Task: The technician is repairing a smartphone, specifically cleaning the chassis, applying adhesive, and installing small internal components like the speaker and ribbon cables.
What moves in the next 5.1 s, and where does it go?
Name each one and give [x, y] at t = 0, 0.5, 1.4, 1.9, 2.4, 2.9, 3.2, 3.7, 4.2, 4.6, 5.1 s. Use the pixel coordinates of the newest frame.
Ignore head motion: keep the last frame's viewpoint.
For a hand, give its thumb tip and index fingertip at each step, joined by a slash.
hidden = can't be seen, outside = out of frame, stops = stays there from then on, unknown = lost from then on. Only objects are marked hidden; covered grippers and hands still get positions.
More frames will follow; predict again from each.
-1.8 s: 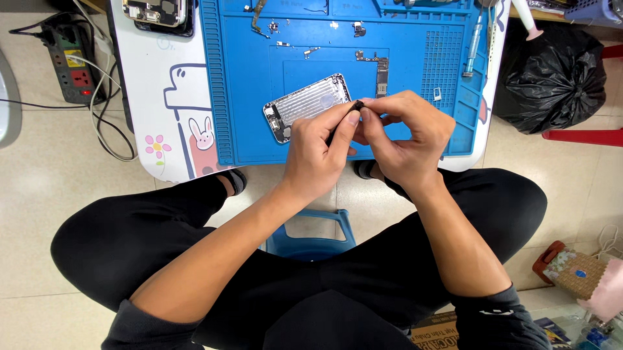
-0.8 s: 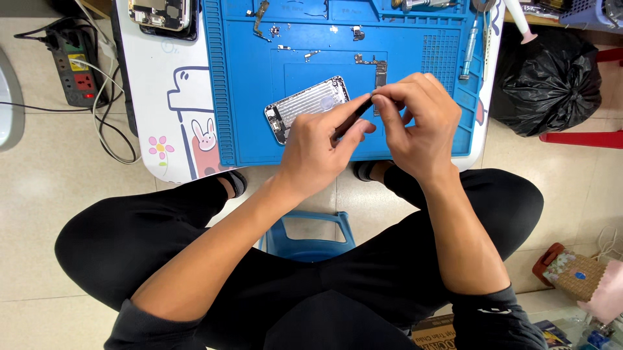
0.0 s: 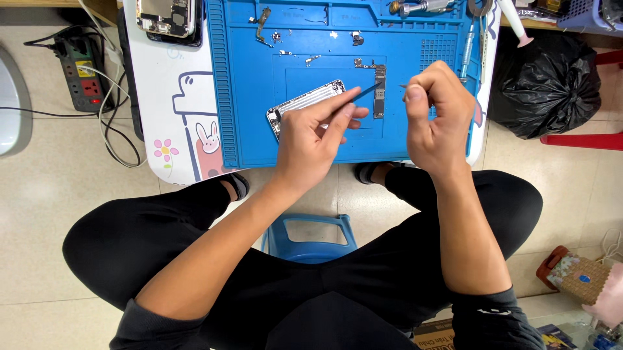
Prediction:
flat black strip: [357, 97] [379, 119] [364, 66] [344, 74] [356, 89] [370, 121] [362, 100] [391, 140] [407, 148] stops
small metal blade: [405, 87] [437, 98] [475, 112] [466, 103] stops
left hand: [351, 109]/[360, 92] [363, 111]/[379, 112] [372, 69]/[360, 77] [350, 75]/[325, 49] [344, 86]/[349, 85] [316, 141]/[305, 92] [324, 137]/[324, 87] [326, 129]/[323, 94] [323, 84]/[304, 104] [353, 117]/[375, 148] [339, 97]/[366, 98]
right hand: [415, 84]/[411, 106] [454, 77]/[456, 82] [487, 107]/[482, 103] [491, 87]/[490, 86] [377, 79]/[380, 83] [368, 120]/[373, 114] [354, 98]/[356, 102] [396, 135]/[396, 136] [380, 87]/[379, 102] [365, 110]/[369, 42] [350, 97]/[349, 90]

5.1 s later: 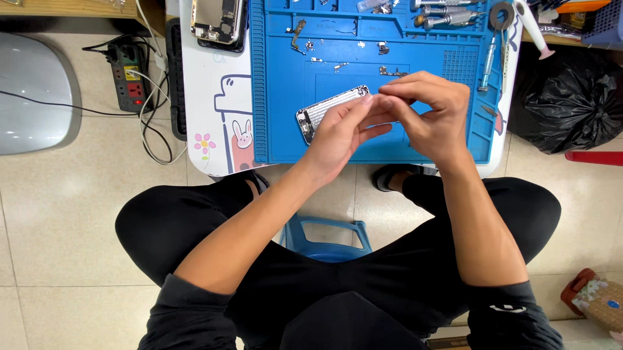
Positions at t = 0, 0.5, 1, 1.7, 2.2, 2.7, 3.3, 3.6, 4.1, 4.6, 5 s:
tiny phone component: hidden hidden hidden hidden hidden hidden hidden hidden [359, 11] [398, 73] [391, 91]
left hand: [371, 97]/[395, 99] [364, 72]/[371, 68] [355, 18]/[356, 25] outside outside outside outside outside [360, 15]/outside [397, 75]/[396, 57] [393, 99]/[387, 78]
right hand: [380, 98]/[380, 91] [435, 73]/[430, 84] [493, 13]/[476, 36] [468, 16]/[472, 28] [444, 36]/[453, 43] [406, 61]/[414, 66] [391, 69]/[399, 72] [390, 64]/[396, 68] [399, 49]/[399, 41] [398, 79]/[399, 75] [400, 98]/[397, 98]

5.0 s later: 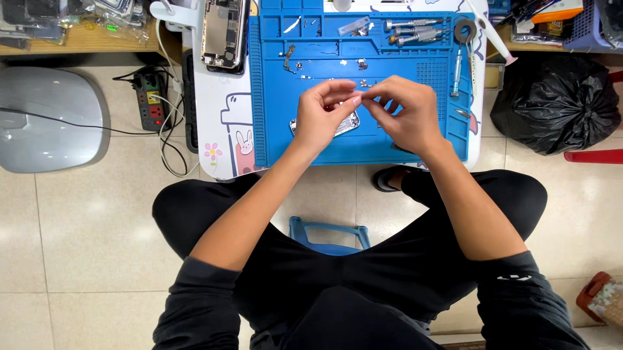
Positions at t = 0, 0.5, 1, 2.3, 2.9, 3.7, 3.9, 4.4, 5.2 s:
tiny phone component: [359, 94] [358, 87] [365, 84] [359, 86] [357, 88] [358, 89] [357, 89] [358, 91] [351, 83]
metal tweezers: [471, 61] [471, 61] hidden [388, 93] stops
left hand: [363, 101]/[357, 84] [357, 90]/[353, 79] [361, 85]/[360, 76] [358, 93]/[354, 82] [357, 97]/[352, 89] [357, 97]/[353, 92] [357, 97]/[353, 91] [358, 98]/[353, 91] [353, 87]/[345, 80]
right hand: [365, 99]/[361, 99] [481, 50]/[487, 52] [482, 60]/[481, 63] [382, 93]/[380, 86] [383, 96]/[378, 87] stops

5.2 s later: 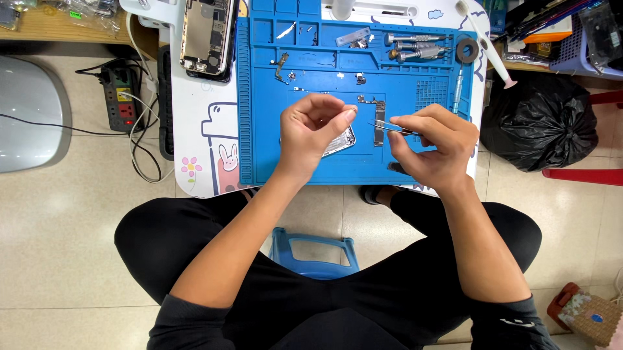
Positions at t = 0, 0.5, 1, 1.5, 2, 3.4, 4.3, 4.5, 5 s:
tiny phone component: [354, 109] [361, 118] [356, 115] [353, 114] [350, 111] [354, 113] [360, 123] [360, 123] [359, 132]
metal tweezers: [394, 127] [383, 136] [388, 130] [378, 139] [380, 143] [385, 124] [389, 126] [388, 125] [387, 133]
left hand: [356, 114]/[347, 105] [361, 121]/[353, 112] [358, 118]/[349, 110] [356, 116]/[347, 110] [347, 110]/[341, 105] [355, 116]/[351, 106] [359, 124]/[361, 113] [360, 124]/[361, 114] [354, 133]/[361, 124]
right hand: [388, 128]/[387, 121] [373, 136]/[370, 129] [383, 126]/[382, 120] [379, 131]/[371, 136] [371, 139]/[368, 137] [382, 122]/[377, 114] [385, 127]/[379, 116] [386, 127]/[380, 117] [386, 128]/[378, 126]

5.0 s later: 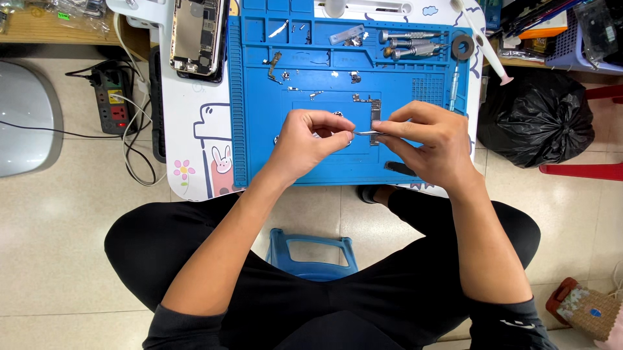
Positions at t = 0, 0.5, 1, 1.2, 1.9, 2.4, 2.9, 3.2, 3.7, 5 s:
tiny phone component: [353, 133] [354, 136] [354, 135] [354, 134] [353, 135] [354, 133] [354, 132] [354, 133] [354, 135] [331, 135]
metal tweezers: [382, 133] [383, 135] [382, 134] [382, 134] [381, 133] [381, 131] [382, 132] [382, 133] [381, 134] [355, 135]
left hand: [349, 134]/[355, 125] [347, 139]/[355, 130] [348, 138]/[356, 129] [349, 137]/[356, 129] [346, 136]/[354, 128] [347, 136]/[354, 127] [348, 137]/[355, 127] [350, 138]/[356, 128] [350, 140]/[357, 130] [319, 124]/[320, 118]
right hand: [381, 129]/[372, 126] [380, 131]/[372, 128] [379, 132]/[371, 129] [379, 132]/[372, 129] [378, 132]/[371, 126] [378, 130]/[372, 127] [379, 129]/[372, 127] [380, 129]/[372, 127] [378, 131]/[370, 129] [354, 129]/[350, 133]

